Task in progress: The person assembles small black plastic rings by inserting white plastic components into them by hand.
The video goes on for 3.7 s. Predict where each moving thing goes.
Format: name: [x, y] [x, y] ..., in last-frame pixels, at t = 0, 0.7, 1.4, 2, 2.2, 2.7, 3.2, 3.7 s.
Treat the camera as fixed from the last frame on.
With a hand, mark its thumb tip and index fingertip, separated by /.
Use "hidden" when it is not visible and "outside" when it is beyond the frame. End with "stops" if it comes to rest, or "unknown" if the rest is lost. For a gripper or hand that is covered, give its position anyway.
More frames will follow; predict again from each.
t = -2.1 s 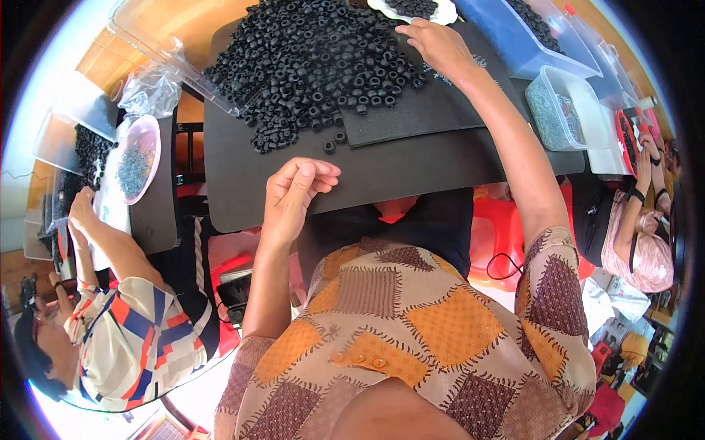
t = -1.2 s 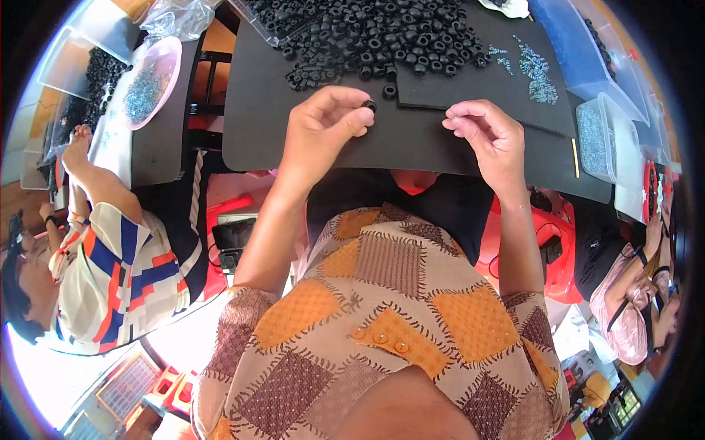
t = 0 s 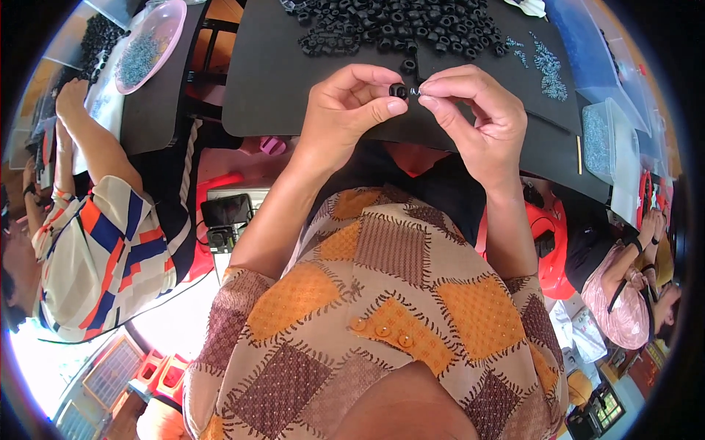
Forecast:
black plastic ring: [399, 91] [386, 95] [315, 73] [327, 78] [368, 84] [399, 94] [396, 94] [395, 100]
small metal spring: [414, 91] [391, 96] [319, 72] [332, 76] [373, 84] [406, 95] hidden hidden
small black plastic insert: hidden hidden [382, 40] [388, 66] [406, 86] [418, 97] [409, 98] [407, 103]
left hand: [399, 103]/[394, 78] [393, 110]/[389, 85] [309, 84]/[309, 65] [320, 90]/[320, 66] [357, 96]/[362, 72] [389, 106]/[393, 79] [391, 104]/[392, 80] [392, 106]/[395, 85]
right hand: [426, 97]/[429, 89] [406, 103]/[402, 95] [378, 47]/[365, 33] [387, 78]/[387, 64] [405, 94]/[408, 78] [422, 103]/[424, 86] [418, 108]/[417, 96] [410, 111]/[417, 103]

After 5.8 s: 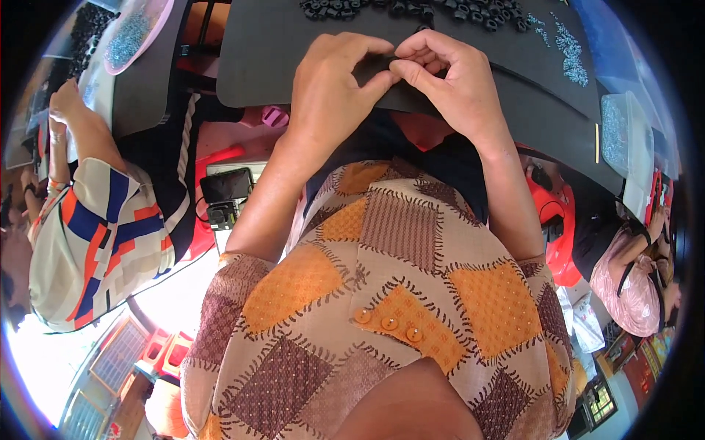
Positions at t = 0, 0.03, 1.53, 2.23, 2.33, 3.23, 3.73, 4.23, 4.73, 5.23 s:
black plastic ring: hidden hidden hidden [392, 41] [390, 34] [381, 22] [378, 25] [378, 26] [376, 34] [369, 39]
left hand: [391, 72]/[385, 53] [391, 73]/[384, 54] [400, 76]/[392, 64] [385, 51]/[384, 36] [383, 45]/[381, 31] [374, 30]/[383, 23] [365, 25]/[382, 29] [368, 32]/[380, 28] [372, 45]/[375, 37] [375, 46]/[365, 35]
right hand: [396, 67]/[402, 58] [397, 68]/[403, 60] [396, 37]/[406, 65] [405, 55]/[396, 30] [405, 48]/[396, 23] [400, 32]/[396, 18] [404, 26]/[407, 25] [404, 35]/[407, 28] [405, 44]/[411, 35] [383, 50]/[394, 41]

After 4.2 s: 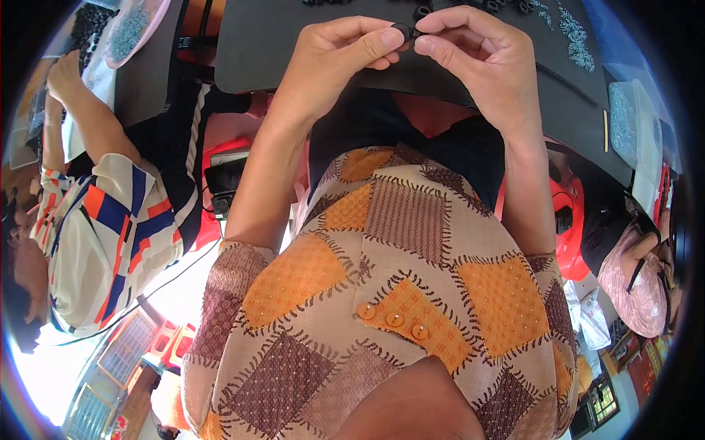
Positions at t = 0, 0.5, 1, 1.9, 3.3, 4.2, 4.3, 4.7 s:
black plastic ring: [401, 32] [399, 39] [392, 43] hidden [425, 66] [432, 65] [427, 62] [432, 55]
left hand: [392, 38]/[402, 33] [395, 49]/[396, 40] [398, 51]/[388, 39] [414, 65]/[407, 53] [423, 75]/[418, 62] [425, 72]/[419, 59] [424, 70]/[416, 57] [425, 63]/[419, 51]
right hand: [427, 42]/[429, 36] [426, 50]/[432, 42] [405, 54]/[415, 46] [425, 62]/[432, 62] [550, 39]/[533, 68] [502, 20]/[503, 57] [509, 38]/[504, 63] [506, 16]/[504, 52]

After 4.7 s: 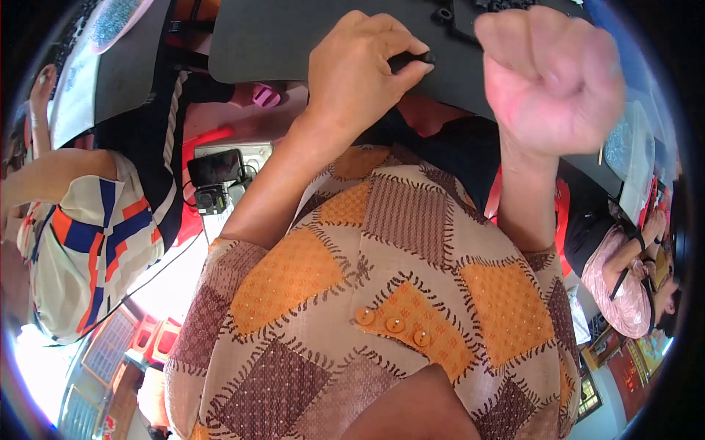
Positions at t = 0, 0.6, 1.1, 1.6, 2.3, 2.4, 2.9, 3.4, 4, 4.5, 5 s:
black plastic ring: [427, 58] [427, 52] [431, 30] [430, 35] [432, 24] [431, 26] [433, 63] [408, 12] outside [391, 2] [396, 12]
small metal spring: hidden hidden hidden hidden hidden hidden hidden [435, 93] [405, 74] [375, 58] hidden
small black plastic insert: hidden hidden [450, 38] [447, 43] [448, 28] [446, 32] [443, 72] hidden hidden hidden hidden
left hand: [418, 66]/[412, 53] [423, 60]/[415, 44] [423, 37]/[426, 37] [428, 48]/[431, 37] [414, 21]/[438, 30] [415, 24]/[439, 29] [417, 59]/[443, 63] [435, 29]/[462, 38] outside outside/[406, 6] [375, 14]/[412, 18]
right hand: [525, 28]/[516, 68] [460, 58]/[453, 27] [450, 56]/[450, 15] [443, 56]/[440, 28] [465, 42]/[463, 31] [468, 44]/[466, 35] [441, 77]/[453, 54] [460, 21]/[437, 5] [526, 24]/[524, 5] [436, 55]/[441, 36] [394, 91]/[399, 79]

